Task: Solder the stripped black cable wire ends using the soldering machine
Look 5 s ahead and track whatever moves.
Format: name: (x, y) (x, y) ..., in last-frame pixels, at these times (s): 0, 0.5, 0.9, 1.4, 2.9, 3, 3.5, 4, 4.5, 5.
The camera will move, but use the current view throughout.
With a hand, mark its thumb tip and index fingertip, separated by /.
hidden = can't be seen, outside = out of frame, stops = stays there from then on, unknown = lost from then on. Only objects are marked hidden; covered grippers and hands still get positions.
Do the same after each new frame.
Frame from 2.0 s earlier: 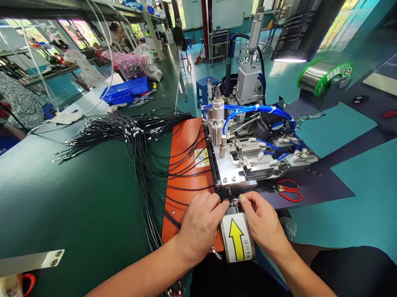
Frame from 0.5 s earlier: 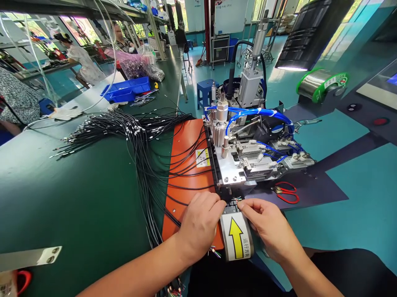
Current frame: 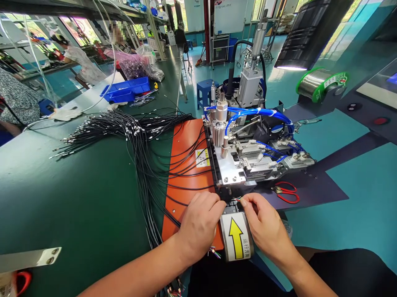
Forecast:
black cable with stripped end: (230, 204) (230, 203) (231, 202) (232, 202) (192, 194) stops
black cable with stripped end: hidden hidden hidden hidden hidden hidden (228, 217) (236, 208) stops
left hand: (223, 209)/(225, 209) (222, 209)/(225, 209) (223, 212)/(235, 200) (224, 214)/(238, 200) (231, 237)/(243, 225) (229, 234)/(242, 223) (225, 222)/(226, 221) (231, 215)/(231, 217) stops
right hand: (244, 200)/(242, 206) (244, 199)/(242, 205) (243, 195)/(240, 202) (242, 196)/(241, 204) (201, 255)/(203, 265) (204, 253)/(204, 258) (237, 223)/(236, 233) (256, 219)/(256, 207) (257, 202)/(247, 207) (251, 204)/(245, 205)

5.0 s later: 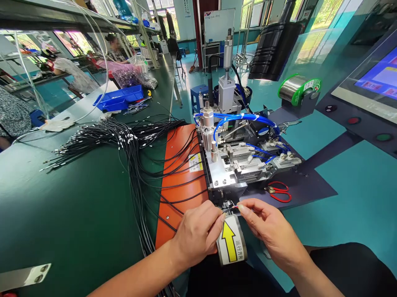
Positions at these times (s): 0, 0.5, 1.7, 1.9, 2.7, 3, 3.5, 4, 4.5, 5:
left hand: (221, 218)/(222, 223) (222, 219)/(222, 224) (222, 221)/(223, 223) (222, 220)/(223, 224) (224, 225)/(222, 228) (223, 220)/(224, 224) (223, 220)/(224, 223) (223, 220)/(224, 223) (216, 216)/(226, 209) (210, 211)/(221, 206)
right hand: (241, 206)/(236, 207) (233, 210)/(233, 206) (238, 209)/(235, 212) (238, 209)/(235, 212) (238, 214)/(236, 221) (245, 210)/(241, 208) (239, 209)/(240, 220) (239, 206)/(240, 217) (237, 199)/(238, 210) (233, 198)/(233, 207)

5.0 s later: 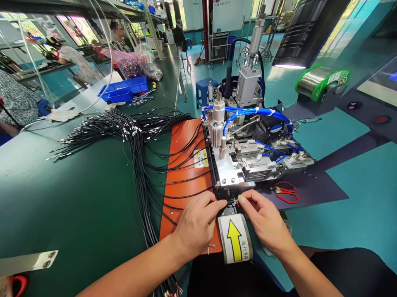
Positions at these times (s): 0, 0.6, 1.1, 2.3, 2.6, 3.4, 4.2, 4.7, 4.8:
right hand: (240, 197)/(239, 206) (240, 198)/(239, 206) (239, 197)/(239, 206) (239, 197)/(238, 206) (239, 197)/(237, 206) (240, 201)/(240, 210) (244, 204)/(236, 197) (240, 198)/(239, 204) (239, 198)/(239, 205)

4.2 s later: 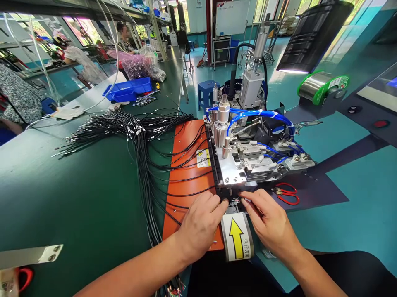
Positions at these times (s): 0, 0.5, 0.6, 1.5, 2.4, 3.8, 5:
black cable with stripped end: (231, 202) (231, 202) (230, 203) (192, 185) stops
left hand: (222, 213)/(228, 203) (221, 213)/(227, 203) (220, 210)/(225, 207) (213, 205)/(222, 202) (232, 216)/(234, 216) (231, 216)/(232, 218) (225, 210)/(233, 206)
right hand: (246, 202)/(238, 197) (242, 198)/(241, 203) (241, 197)/(241, 205) (205, 245)/(204, 243) (254, 222)/(251, 208) (246, 214)/(245, 218) (243, 199)/(242, 210)

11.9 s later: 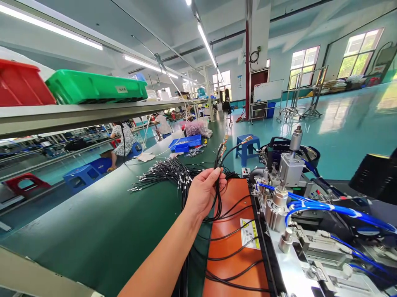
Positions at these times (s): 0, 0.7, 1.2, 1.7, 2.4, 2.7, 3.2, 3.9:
small bunch of black cables: (218, 180) (217, 178) (216, 180) (210, 202) (183, 232) (187, 234) (188, 231) (180, 237)
left hand: (221, 170)/(222, 170) (220, 171)/(223, 172) (219, 173)/(223, 175) (211, 198)/(216, 201) (159, 219)/(172, 211) (165, 214)/(176, 217) (168, 215)/(178, 216) (159, 213)/(174, 213)

